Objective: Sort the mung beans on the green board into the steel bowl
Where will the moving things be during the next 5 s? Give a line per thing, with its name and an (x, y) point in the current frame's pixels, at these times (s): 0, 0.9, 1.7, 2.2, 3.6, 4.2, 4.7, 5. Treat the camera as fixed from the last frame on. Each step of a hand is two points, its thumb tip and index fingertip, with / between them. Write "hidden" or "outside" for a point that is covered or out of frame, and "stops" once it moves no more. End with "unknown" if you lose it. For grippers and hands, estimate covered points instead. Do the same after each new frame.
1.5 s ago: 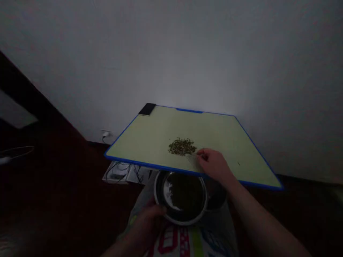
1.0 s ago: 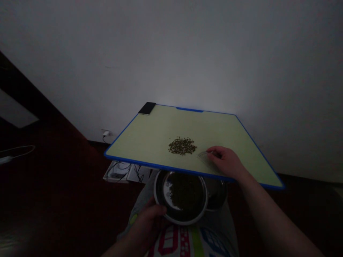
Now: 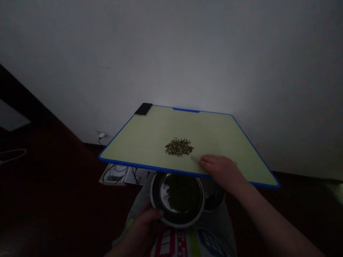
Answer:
clear plastic scraper: (197, 159) (199, 151) (197, 159) (197, 156) (197, 152) (199, 153) (198, 148) (198, 150)
right hand: (209, 165)/(199, 163) (209, 157)/(203, 157) (207, 165)/(200, 163) (205, 163)/(200, 163) (205, 158)/(201, 157) (209, 160)/(203, 158) (208, 151)/(202, 151) (209, 154)/(202, 154)

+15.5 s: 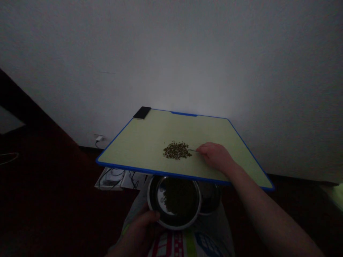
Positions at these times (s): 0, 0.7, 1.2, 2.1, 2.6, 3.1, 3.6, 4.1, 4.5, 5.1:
clear plastic scraper: (193, 151) (195, 154) (195, 151) (197, 156) (195, 153) (193, 153) (195, 157) (197, 158) (196, 157) (193, 156)
right hand: (203, 153)/(196, 153) (205, 157)/(198, 157) (205, 154)/(197, 153) (208, 157)/(199, 158) (203, 154)/(197, 154) (201, 154)/(196, 155) (204, 158)/(196, 158) (207, 159)/(199, 159) (207, 158)/(199, 158) (202, 157)/(196, 158)

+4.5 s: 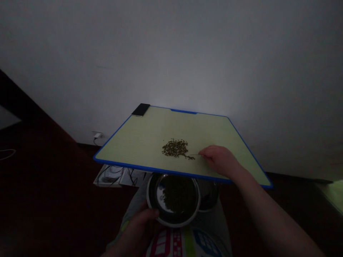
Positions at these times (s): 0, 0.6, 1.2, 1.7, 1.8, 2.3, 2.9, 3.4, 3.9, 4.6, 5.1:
clear plastic scraper: (196, 155) (193, 154) (195, 157) (192, 157) (192, 157) (192, 159) (191, 155) (194, 158) (189, 156) (195, 157) (214, 158)
small batch of mung beans: (191, 158) (191, 159) (191, 159) (191, 159) (191, 159) (191, 160) (191, 160) (191, 160) (190, 160) (191, 166) (191, 166)
right hand: (206, 156)/(198, 156) (202, 155)/(195, 156) (204, 157)/(197, 158) (202, 157)/(195, 158) (202, 158)/(194, 158) (202, 161)/(194, 162) (199, 156)/(194, 157) (202, 159)/(197, 160) (195, 157)/(189, 157) (203, 157)/(197, 157) (217, 158)/(217, 160)

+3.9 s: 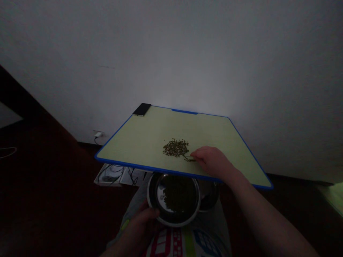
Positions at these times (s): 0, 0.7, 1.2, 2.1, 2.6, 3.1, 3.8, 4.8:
clear plastic scraper: (189, 156) (196, 158) (214, 158) (191, 163) (185, 163) (180, 169) (191, 164) (197, 150)
small batch of mung beans: (190, 160) (192, 166) (192, 166) (187, 168) (183, 170) hidden hidden hidden
left hand: (159, 212)/(160, 188) (160, 212)/(162, 188) (160, 213)/(162, 188) (160, 213)/(162, 188) (160, 214)/(162, 189) (161, 213)/(163, 198) (159, 212)/(163, 192) (155, 202)/(157, 182)
right hand: (196, 157)/(190, 157) (204, 157)/(198, 157) (217, 158)/(217, 160) (194, 161)/(195, 162) (187, 161)/(187, 161) (182, 173)/(177, 173) (192, 163)/(195, 166) (198, 157)/(196, 146)

